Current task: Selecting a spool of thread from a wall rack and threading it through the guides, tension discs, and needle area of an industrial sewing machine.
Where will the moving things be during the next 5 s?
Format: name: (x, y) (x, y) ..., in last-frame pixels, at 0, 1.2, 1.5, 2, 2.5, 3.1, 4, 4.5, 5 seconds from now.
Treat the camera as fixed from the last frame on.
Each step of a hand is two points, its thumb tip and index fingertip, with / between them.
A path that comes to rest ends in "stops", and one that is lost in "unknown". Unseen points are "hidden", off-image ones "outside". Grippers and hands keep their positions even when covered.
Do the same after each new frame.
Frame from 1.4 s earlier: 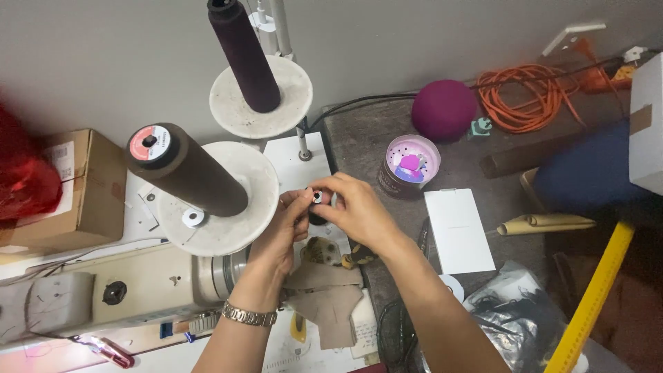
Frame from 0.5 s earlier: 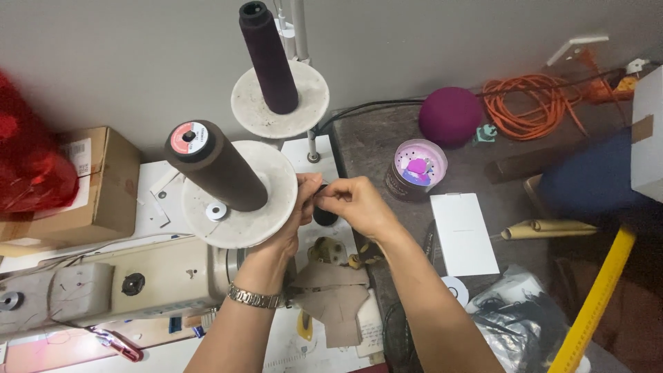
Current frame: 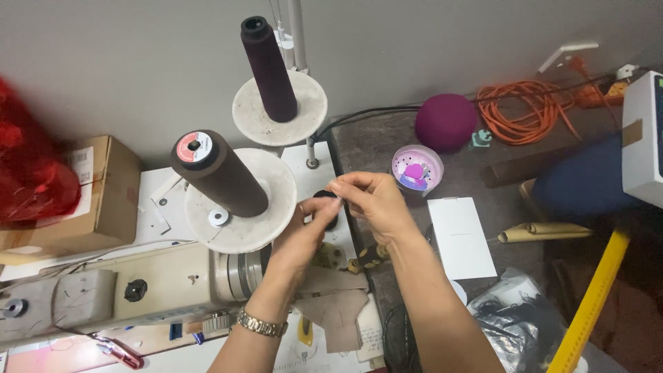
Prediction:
strand of dark thread: (335, 195) (320, 174) outside hidden outside outside hidden hidden hidden
right hand: (329, 186)/(330, 184) (325, 167)/(328, 173) outside unknown

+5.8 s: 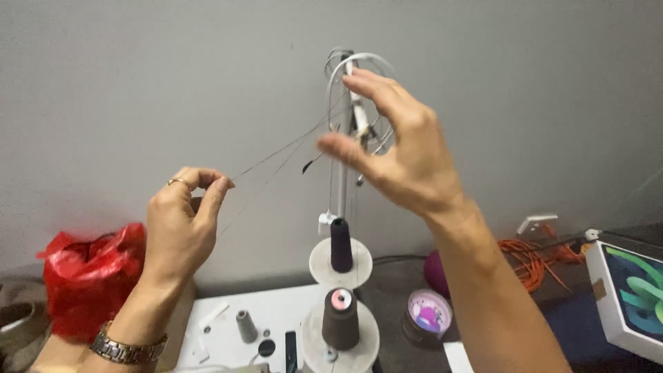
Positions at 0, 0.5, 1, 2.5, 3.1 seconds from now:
strand of dark thread: (271, 156) (220, 203) (97, 356) outside outside
left hand: (225, 180)/(229, 191) (134, 254)/(142, 261) outside outside outside
right hand: (326, 143)/(344, 78) (343, 121)/(343, 93) (249, 280)/(250, 233) outside outside

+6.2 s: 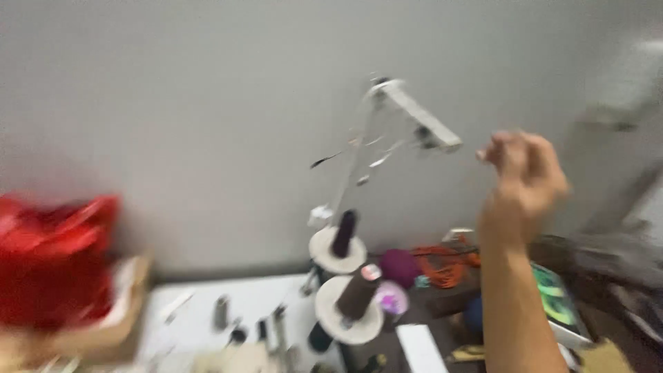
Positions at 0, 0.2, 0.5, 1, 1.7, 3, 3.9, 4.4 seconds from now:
right hand: (504, 138)/(485, 155) outside outside outside outside outside outside outside

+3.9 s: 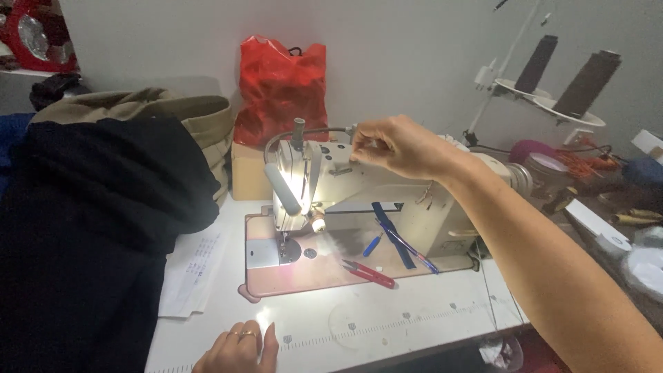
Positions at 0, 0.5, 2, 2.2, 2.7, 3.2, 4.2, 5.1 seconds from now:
strand of dark thread: (350, 160) (351, 159) (341, 162) (339, 163) (336, 172) (339, 185) (347, 163) (415, 186)
left hand: (271, 329)/(255, 352) (358, 209)/(355, 199) (340, 180)/(344, 189) (334, 180)/(340, 180) (333, 178)/(342, 180) (339, 191)/(355, 203) (314, 160)/(328, 155) (399, 184)/(383, 211)
right hand: (355, 156)/(356, 162) (357, 158)/(359, 160) (347, 158)/(346, 164) (345, 158)/(345, 166) (349, 167)/(337, 167) (344, 179)/(361, 183) (304, 269)/(301, 267) (490, 173)/(468, 172)

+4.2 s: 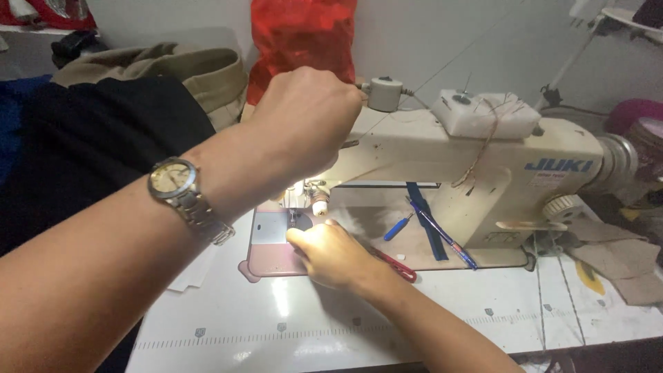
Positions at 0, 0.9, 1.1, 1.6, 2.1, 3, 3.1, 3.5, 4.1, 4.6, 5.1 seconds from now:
strand of dark thread: (363, 133) (437, 175) (415, 167) (377, 129) (362, 139) (324, 214) (325, 215) (334, 181) (355, 171) (355, 174) (315, 202)
left hand: (315, 131)/(334, 123) (414, 171)/(393, 203) (401, 141)/(356, 173) (365, 182)/(345, 175) (312, 197)/(325, 216) (322, 237)/(317, 225) (329, 236)/(323, 219) (287, 198)/(286, 206) (307, 197)/(303, 206) (310, 193)/(295, 219) (266, 221)/(253, 234)
right hand: (310, 252)/(306, 251) (559, 164)/(522, 159) (458, 161)/(457, 166) (358, 205)/(347, 205) (358, 206)/(363, 215) (336, 204)/(330, 211) (334, 201)/(329, 209) (376, 136)/(371, 142) (445, 113)/(440, 126) (405, 22)/(410, 33) (330, 200)/(326, 209)

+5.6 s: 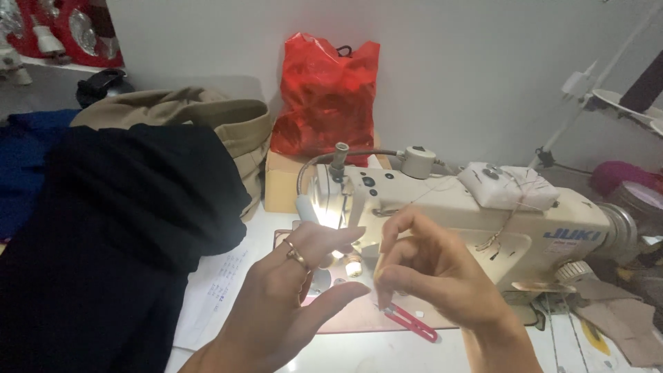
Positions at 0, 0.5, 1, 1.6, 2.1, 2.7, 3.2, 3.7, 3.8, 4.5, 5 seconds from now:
strand of dark thread: (373, 271) (416, 273) (399, 261) (374, 264) (369, 231) (364, 222) (361, 226) (355, 223) (352, 222) (354, 221) (300, 292)
left hand: (363, 289)/(358, 237) (410, 273)/(403, 280) (392, 265)/(386, 270) (368, 265)/(361, 275) (316, 184)/(308, 191) (312, 215)/(313, 223) (307, 220)/(311, 232) (317, 228)/(319, 238) (326, 226)/(324, 238) (311, 234)/(332, 225) outside
right hand: (380, 273)/(389, 254) (419, 278)/(415, 265) (403, 282)/(387, 243) (386, 271)/(380, 262) (377, 237)/(376, 237) (368, 232)/(366, 231) (367, 236)/(363, 242) (363, 234)/(360, 243) (360, 233)/(350, 237) (353, 228)/(340, 235) (327, 345)/(323, 307)

